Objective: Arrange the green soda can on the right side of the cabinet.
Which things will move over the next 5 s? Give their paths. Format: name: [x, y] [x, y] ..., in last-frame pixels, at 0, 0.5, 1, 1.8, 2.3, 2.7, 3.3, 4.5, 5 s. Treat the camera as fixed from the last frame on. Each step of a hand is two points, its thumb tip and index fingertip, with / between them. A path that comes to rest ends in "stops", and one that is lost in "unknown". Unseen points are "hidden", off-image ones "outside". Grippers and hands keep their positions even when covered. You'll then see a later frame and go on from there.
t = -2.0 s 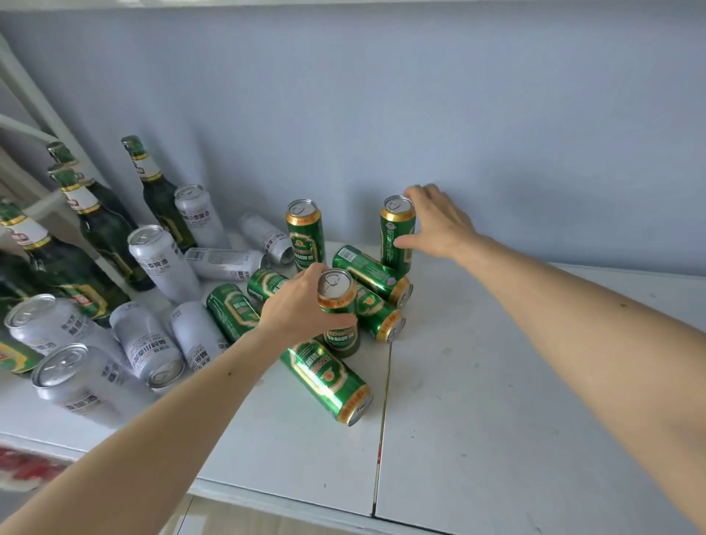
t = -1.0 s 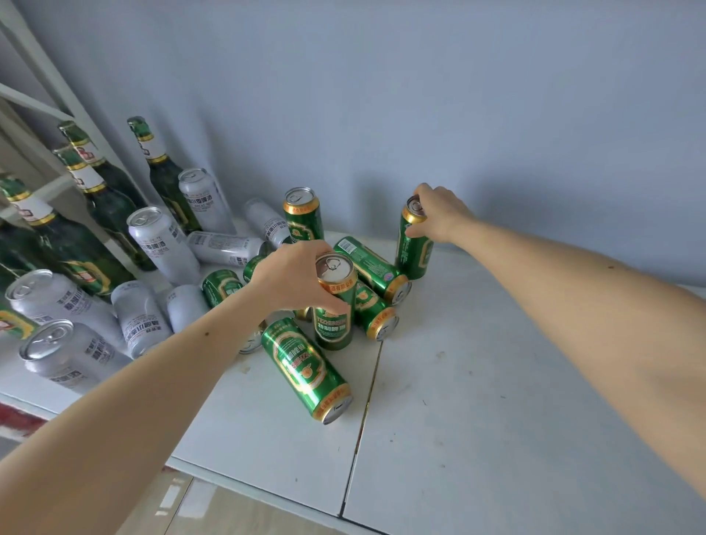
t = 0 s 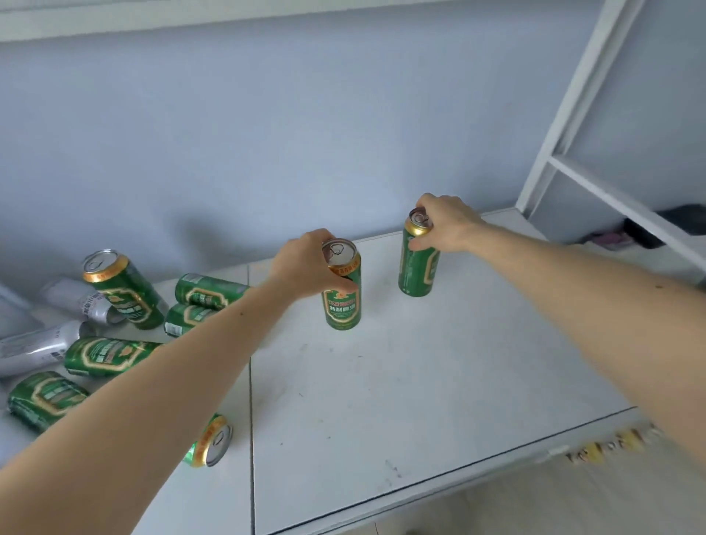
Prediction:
green can with gold rim: [342, 285] [433, 262] [483, 237] [496, 212] stops
green can with gold rim: [419, 254] [544, 245] [577, 219] [558, 200] [560, 198] [555, 194] [555, 192] [478, 220] [478, 220]
left hand: [355, 286]/[339, 253] [452, 265]/[435, 234] [506, 237]/[489, 207] [524, 208]/[500, 187] [519, 205]/[496, 184] [516, 203]/[495, 182] [511, 207]/[496, 180] [416, 264]/[391, 242] [232, 368]/[207, 340]
right hand: [410, 248]/[419, 215] [527, 240]/[542, 210] [555, 216]/[567, 190] [534, 195]/[552, 172] [546, 205]/[548, 178] [537, 199]/[546, 175] [538, 200]/[544, 175] [465, 207]/[456, 185] [328, 288]/[321, 265]

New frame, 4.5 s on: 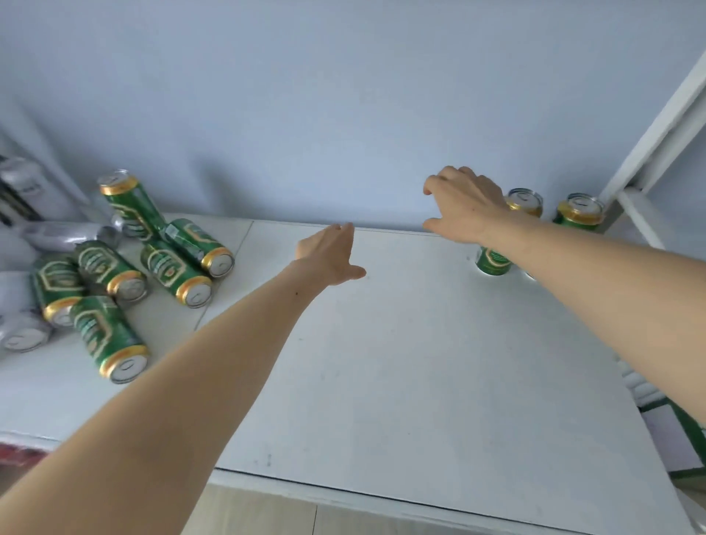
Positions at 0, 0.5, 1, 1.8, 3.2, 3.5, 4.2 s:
green can with gold rim: [199, 246] [199, 246] [199, 246] [196, 247] [255, 246] [263, 243] [306, 273]
green can with gold rim: [176, 274] [176, 274] [176, 274] [162, 286] [172, 236] [172, 237] [226, 247]
left hand: [361, 267]/[345, 237] [141, 312]/[131, 280] [124, 293]/[127, 256] [140, 288]/[168, 252] [178, 254]/[179, 234] [181, 253]/[180, 237] [225, 271]/[232, 247]
right hand: [429, 218]/[431, 192] [249, 265]/[255, 241] [180, 262]/[198, 240] [192, 264]/[200, 264] [209, 230]/[240, 210] [217, 234]/[250, 209] [259, 248]/[298, 235]

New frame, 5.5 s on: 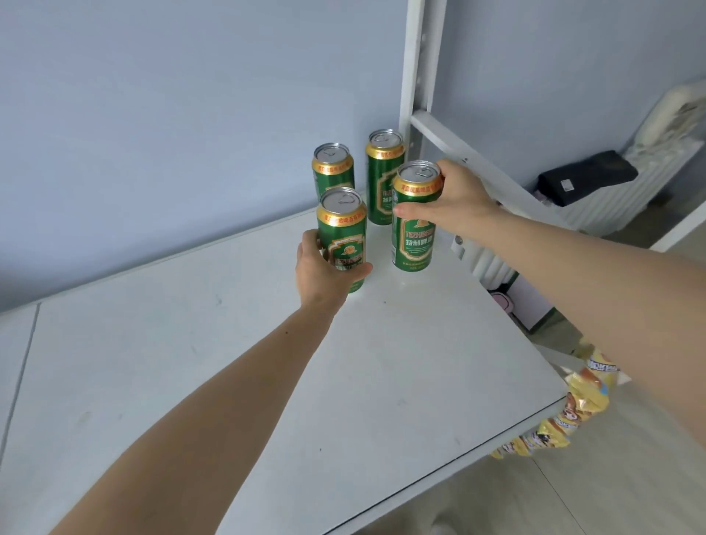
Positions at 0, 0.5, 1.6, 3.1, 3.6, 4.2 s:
green can with gold rim: [416, 217] [425, 204] [427, 204] hidden hidden hidden
left hand: [371, 267]/[331, 240] [379, 257]/[337, 236] [380, 266]/[339, 247] outside outside outside
right hand: [393, 211]/[412, 181] [393, 207]/[406, 172] [392, 209]/[407, 175] [92, 340]/[55, 302] outside outside

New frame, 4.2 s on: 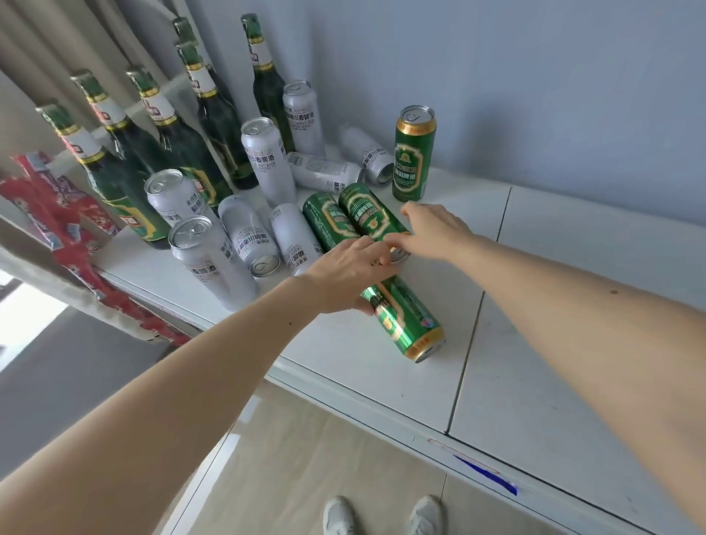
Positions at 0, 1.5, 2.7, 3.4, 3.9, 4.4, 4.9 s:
green can with gold rim: [402, 314] [433, 264] [419, 239] [445, 243] [535, 264] outside outside
green can with gold rim: [373, 218] [489, 211] [488, 214] [533, 222] [664, 278] outside outside
left hand: [378, 308]/[402, 261] [408, 290]/[417, 244] [427, 284]/[406, 239] [448, 285]/[434, 237] [521, 311]/[511, 261] outside outside
right hand: [383, 238]/[407, 218] [502, 202]/[506, 177] [473, 223]/[506, 174] [512, 227]/[550, 181] [637, 282]/[695, 229] outside outside

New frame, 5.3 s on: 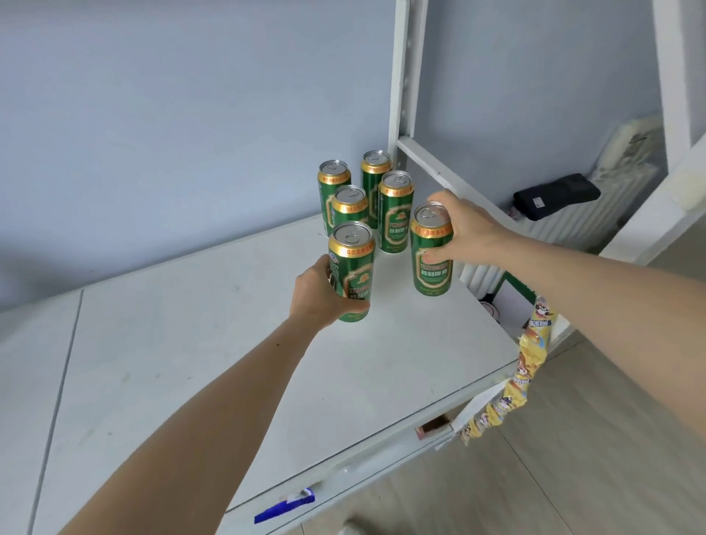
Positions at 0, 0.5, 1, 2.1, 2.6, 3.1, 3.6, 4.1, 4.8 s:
green can with gold rim: [352, 271] [369, 257] [372, 253] [377, 249] stops
green can with gold rim: [432, 249] [421, 235] stops
left hand: [368, 305]/[346, 270] [389, 285]/[363, 257] [393, 280]/[366, 252] [373, 287]/[346, 256] [280, 305]/[267, 284] [9, 444]/outside outside outside outside
right hand: [421, 262]/[425, 212] [417, 244]/[414, 200] [418, 242]/[415, 199] [440, 239]/[417, 181] [380, 205]/[338, 180] [156, 293]/[116, 274] outside outside outside

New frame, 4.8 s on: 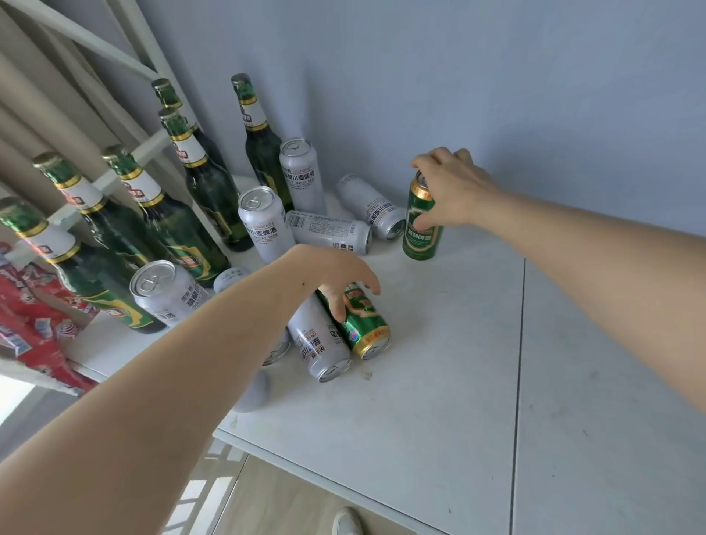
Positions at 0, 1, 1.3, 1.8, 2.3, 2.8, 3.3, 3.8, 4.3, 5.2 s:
green can with gold rim: [355, 317] [394, 261] [401, 242] [388, 255] [387, 259] [394, 258] [509, 294] outside outside outside
green can with gold rim: [424, 217] [471, 224] [494, 234] [495, 233] [495, 232] [524, 243] [640, 303] outside outside outside
left hand: [341, 316]/[377, 287] [401, 271]/[393, 240] [420, 244]/[391, 224] [419, 268]/[385, 236] [404, 278]/[386, 234] [416, 270]/[398, 228] [537, 316]/[512, 267] outside outside outside
right hand: [416, 225]/[417, 168] [472, 216]/[469, 175] [501, 227]/[498, 183] [492, 231]/[507, 186] [492, 236]/[509, 188] [524, 248]/[543, 201] [650, 317]/[680, 264] outside outside outside

